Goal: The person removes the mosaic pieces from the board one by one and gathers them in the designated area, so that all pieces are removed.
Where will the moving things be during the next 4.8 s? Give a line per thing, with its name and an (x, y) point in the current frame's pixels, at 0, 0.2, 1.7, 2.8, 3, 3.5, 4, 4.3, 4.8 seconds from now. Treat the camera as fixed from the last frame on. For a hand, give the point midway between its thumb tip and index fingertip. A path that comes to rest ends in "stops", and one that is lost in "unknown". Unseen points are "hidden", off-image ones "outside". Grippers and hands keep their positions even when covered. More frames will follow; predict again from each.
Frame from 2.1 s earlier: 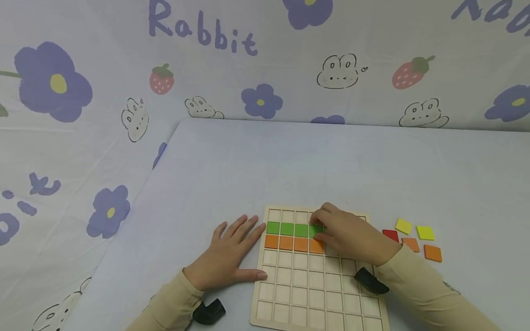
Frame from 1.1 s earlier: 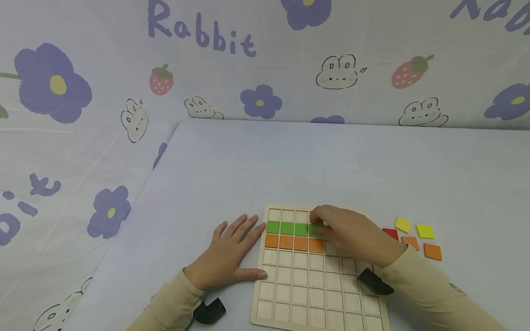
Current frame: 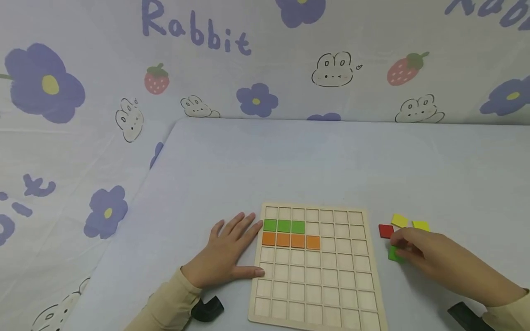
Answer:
right hand: (386, 244) (386, 246) (353, 238) (309, 236) (308, 237) (309, 236) (310, 236) (310, 236) (319, 231)

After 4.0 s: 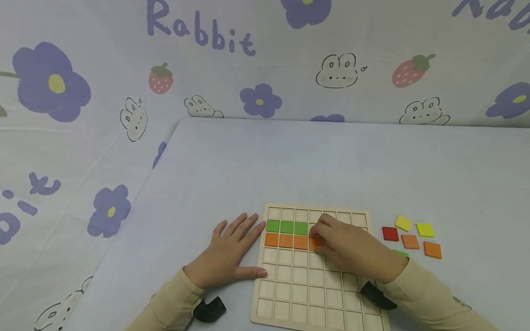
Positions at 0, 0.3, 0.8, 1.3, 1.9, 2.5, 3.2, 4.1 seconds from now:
orange square tile: (316, 244) (316, 244) (323, 242) (372, 244) (425, 262) (427, 266) stops
right hand: (313, 238) (312, 238) (322, 234) (367, 236) (416, 252) (416, 254) (408, 252) (338, 219)

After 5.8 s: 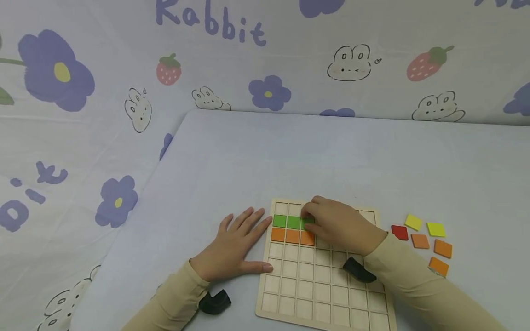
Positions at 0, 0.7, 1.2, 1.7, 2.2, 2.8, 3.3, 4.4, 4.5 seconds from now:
green square tile: (306, 223) (308, 222) (316, 218) (375, 221) (442, 238) (463, 233) (459, 233) hidden hidden
right hand: (305, 219) (305, 218) (313, 211) (368, 215) (430, 228) (447, 221) (441, 224) (398, 219) (390, 217)

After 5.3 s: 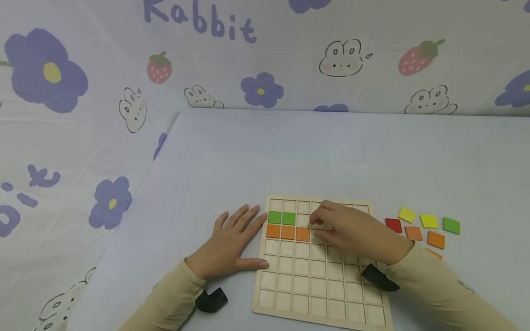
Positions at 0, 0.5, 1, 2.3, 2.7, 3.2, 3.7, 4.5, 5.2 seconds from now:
orange square tile: (302, 234) (302, 234) (302, 234) (322, 223) (369, 210) (415, 198) (421, 199) stops
right hand: (314, 225) (303, 229) (302, 230) (323, 215) (365, 204) (407, 194) (409, 193) (401, 194) (343, 203)

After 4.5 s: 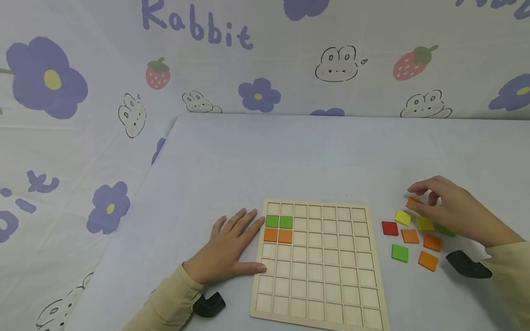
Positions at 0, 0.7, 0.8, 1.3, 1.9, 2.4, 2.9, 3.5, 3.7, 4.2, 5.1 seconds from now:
green square tile: (286, 222) (286, 222) (286, 222) (286, 222) (284, 222) (285, 222) (284, 222) (283, 223) (287, 220) (335, 201) (383, 204)
right hand: (397, 197) (339, 207) (329, 207) (293, 217) (289, 218) (287, 217) (287, 217) (284, 217) (288, 214) (333, 197) (378, 197)

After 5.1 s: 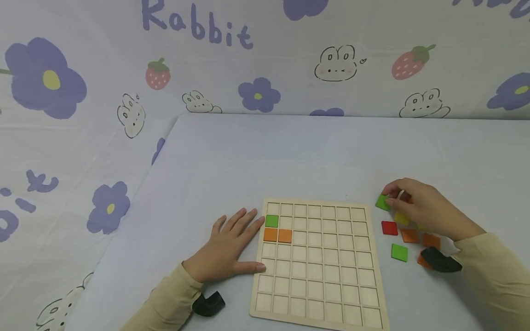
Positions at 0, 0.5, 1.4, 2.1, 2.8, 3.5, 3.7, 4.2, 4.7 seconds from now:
right hand: (378, 196) (376, 196) (354, 197) (303, 222) (288, 229) stops

